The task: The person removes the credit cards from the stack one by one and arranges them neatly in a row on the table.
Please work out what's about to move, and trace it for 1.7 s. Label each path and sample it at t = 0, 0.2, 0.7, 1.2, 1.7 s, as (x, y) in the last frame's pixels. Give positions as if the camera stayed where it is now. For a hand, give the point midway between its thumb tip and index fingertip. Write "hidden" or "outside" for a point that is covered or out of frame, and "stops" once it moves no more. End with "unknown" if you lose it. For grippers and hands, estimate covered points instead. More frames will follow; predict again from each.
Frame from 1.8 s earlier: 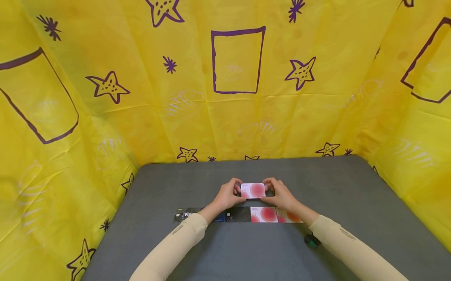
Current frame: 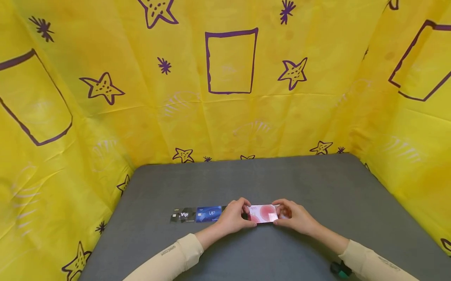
stack of pink and white cards: (264, 213) (272, 214) (287, 213) (303, 212) (311, 210)
left hand: (252, 218) (260, 219) (276, 216) (292, 216) (300, 214)
right hand: (272, 215) (281, 216) (297, 216) (312, 215) (321, 213)

